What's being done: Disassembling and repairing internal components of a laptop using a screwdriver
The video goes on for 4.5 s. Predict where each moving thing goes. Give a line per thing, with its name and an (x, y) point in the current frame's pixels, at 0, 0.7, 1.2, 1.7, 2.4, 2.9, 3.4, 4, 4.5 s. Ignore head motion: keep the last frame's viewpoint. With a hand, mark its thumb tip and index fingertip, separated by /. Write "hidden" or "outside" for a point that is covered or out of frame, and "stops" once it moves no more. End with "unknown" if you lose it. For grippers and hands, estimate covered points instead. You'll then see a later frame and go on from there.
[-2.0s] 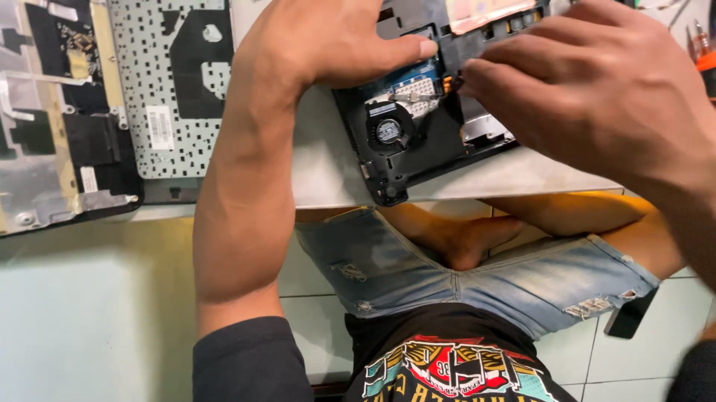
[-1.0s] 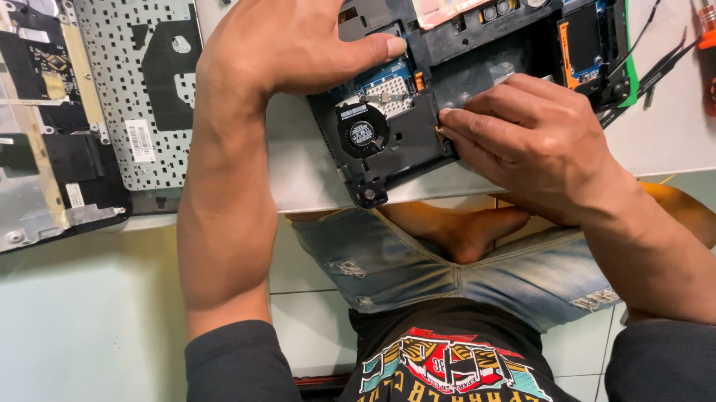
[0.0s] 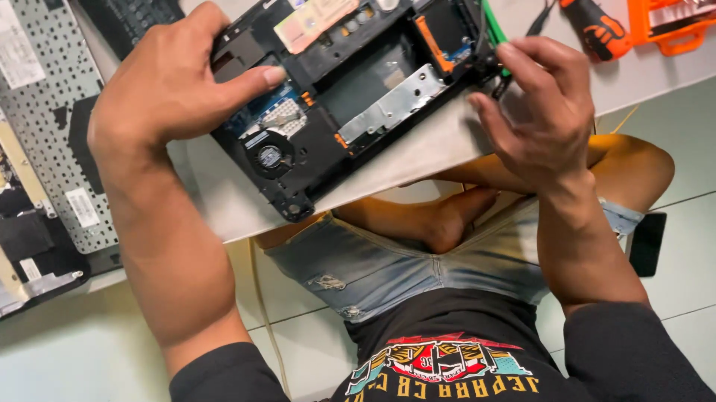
black opened laptop: (352, 78) (354, 72) (355, 69) (357, 69) (357, 69) (354, 66) (357, 58) (364, 62) (370, 57)
left hand: (272, 77)/(230, 52) (271, 81)/(218, 65) (270, 82)/(214, 65) (271, 82)/(217, 65) (270, 82)/(219, 64) (274, 81)/(211, 64) (281, 91)/(219, 72) (289, 97)/(228, 75) (283, 93)/(232, 64)
right hand: (474, 91)/(505, 46) (466, 69)/(483, 49) (467, 68)/(491, 52) (468, 67)/(492, 53) (467, 64)/(492, 53) (465, 66)/(491, 50) (472, 74)/(496, 52) (477, 76)/(503, 61) (469, 82)/(502, 48)

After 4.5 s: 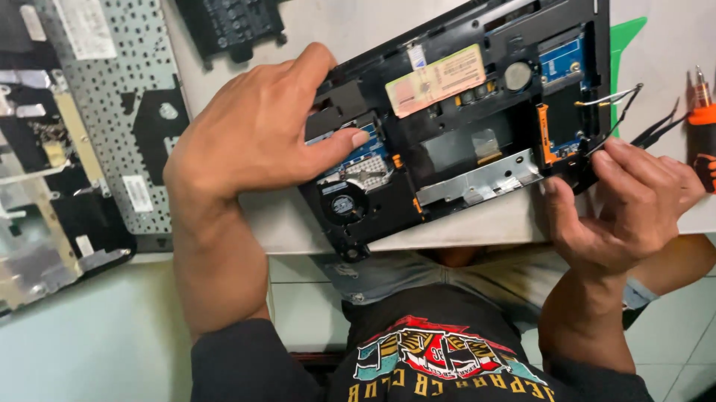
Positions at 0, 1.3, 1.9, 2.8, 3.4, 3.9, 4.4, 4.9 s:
black opened laptop: (459, 128) (454, 155) (451, 156) (452, 154) (461, 139) (472, 156) (469, 174) (464, 180)
left hand: (355, 140)/(311, 96) (378, 237)/(357, 189) (368, 248)/(334, 193) (358, 237)/(321, 192) (341, 217)/(287, 167) (364, 243)/(314, 207) (367, 269)/(287, 275) (366, 274)/(291, 279)
right hand: (548, 180)/(596, 159) (573, 197)/(598, 172) (578, 192)/(596, 171) (585, 190)/(606, 170) (605, 181)/(614, 187) (594, 197)/(605, 189) (604, 189)/(606, 185) (597, 194)/(605, 190)

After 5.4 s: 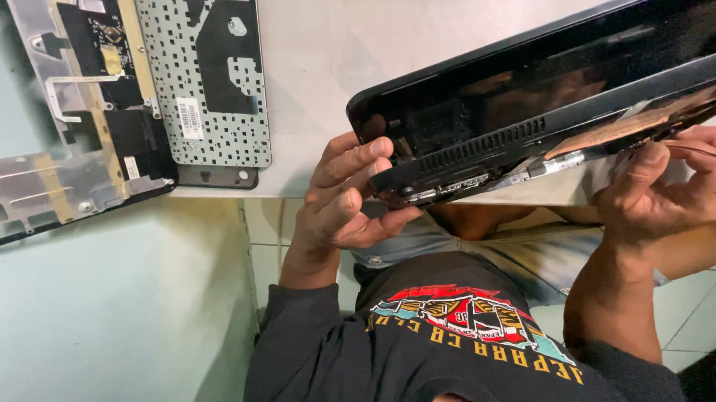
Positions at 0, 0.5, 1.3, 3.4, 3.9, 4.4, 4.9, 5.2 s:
black opened laptop: (531, 117) (526, 116) (527, 116) (506, 134) (479, 120) (451, 109) stops
orange and black screwdriver: hidden hidden hidden hidden (538, 152) (464, 144) (465, 149) (459, 154)
left hand: (412, 211)/(353, 198) (412, 210)/(353, 197) (412, 212)/(357, 197) (376, 129)/(313, 79) (372, 128)/(324, 73) stops

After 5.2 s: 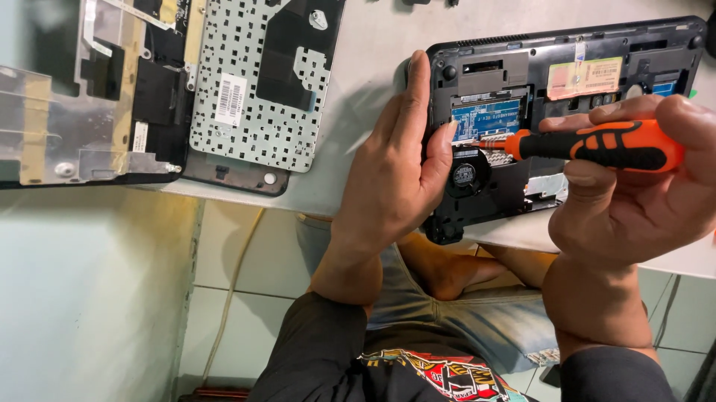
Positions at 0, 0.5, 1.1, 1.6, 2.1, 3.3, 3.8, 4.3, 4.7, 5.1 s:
black opened laptop: (554, 115) (558, 119) (554, 127) (555, 125) (557, 123) (556, 118) (561, 131) (553, 121) stops
orange and black screwdriver: (584, 145) (569, 160) (565, 163) (555, 164) (560, 153) (562, 147) (571, 171) (575, 157) (580, 156) (578, 153)
left hand: (449, 131)/(422, 59) (450, 131)/(422, 60) (453, 134)/(424, 64) (449, 137)/(425, 68) (449, 136)/(426, 66) stops
right hand: (590, 163)/(666, 109) (566, 177)/(639, 139) (567, 217)/(640, 148) (547, 217)/(622, 147) (570, 203)/(632, 136) (608, 194)/(618, 125) (603, 242)/(599, 145) (617, 194)/(614, 128) (623, 202)/(626, 111) (616, 197)/(638, 107)

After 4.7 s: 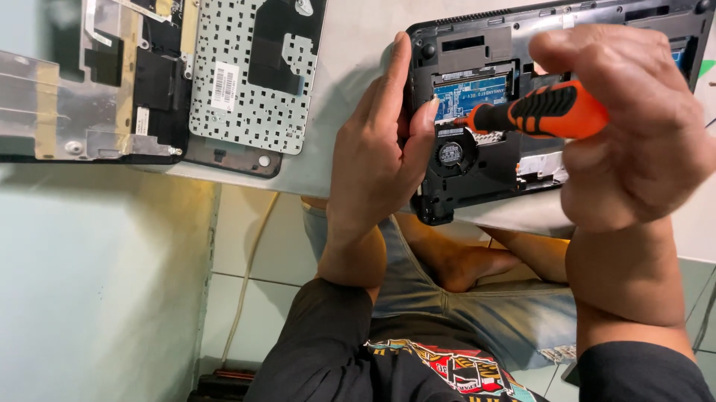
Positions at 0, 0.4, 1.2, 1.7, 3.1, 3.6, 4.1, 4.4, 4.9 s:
black opened laptop: (528, 85) (528, 85) (530, 96) (532, 95) (571, 112) (571, 110) (588, 112) (581, 111) (581, 111)
orange and black screwdriver: (535, 113) (534, 110) (528, 129) (542, 121) (569, 116) (552, 111) (606, 87) (633, 63) (634, 57)
left hand: (427, 108)/(401, 43) (428, 107)/(402, 41) (428, 106)/(405, 46) (443, 111)/(397, 51) (452, 129)/(442, 123) (464, 129)/(454, 118) (459, 122)/(448, 118) (401, 101)/(392, 108) (366, 100)/(374, 81)
right hand: (577, 157)/(580, 63) (573, 153)/(590, 57) (549, 180)/(572, 87) (576, 148)/(572, 84) (599, 139)/(594, 64) (532, 150)/(595, 63) (588, 106)/(708, 33) (614, 76)/outside (644, 67)/(653, 14)

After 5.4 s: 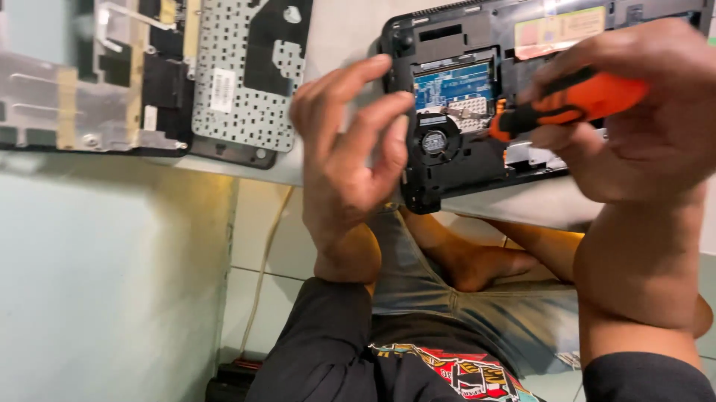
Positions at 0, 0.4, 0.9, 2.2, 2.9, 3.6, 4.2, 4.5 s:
black opened laptop: (526, 89) (513, 83) stops
orange and black screwdriver: (559, 104) (539, 105) (534, 108) stops
left hand: (397, 114)/(401, 99) (423, 124)/(434, 118) (419, 125)/(431, 117) stops
right hand: (534, 124)/(554, 70) (513, 131)/(576, 61) (517, 128)/(566, 65) (525, 129)/(562, 73) (513, 123)/(568, 66) (516, 130)/(563, 71) (518, 133)/(566, 69) (514, 130)/(563, 75)

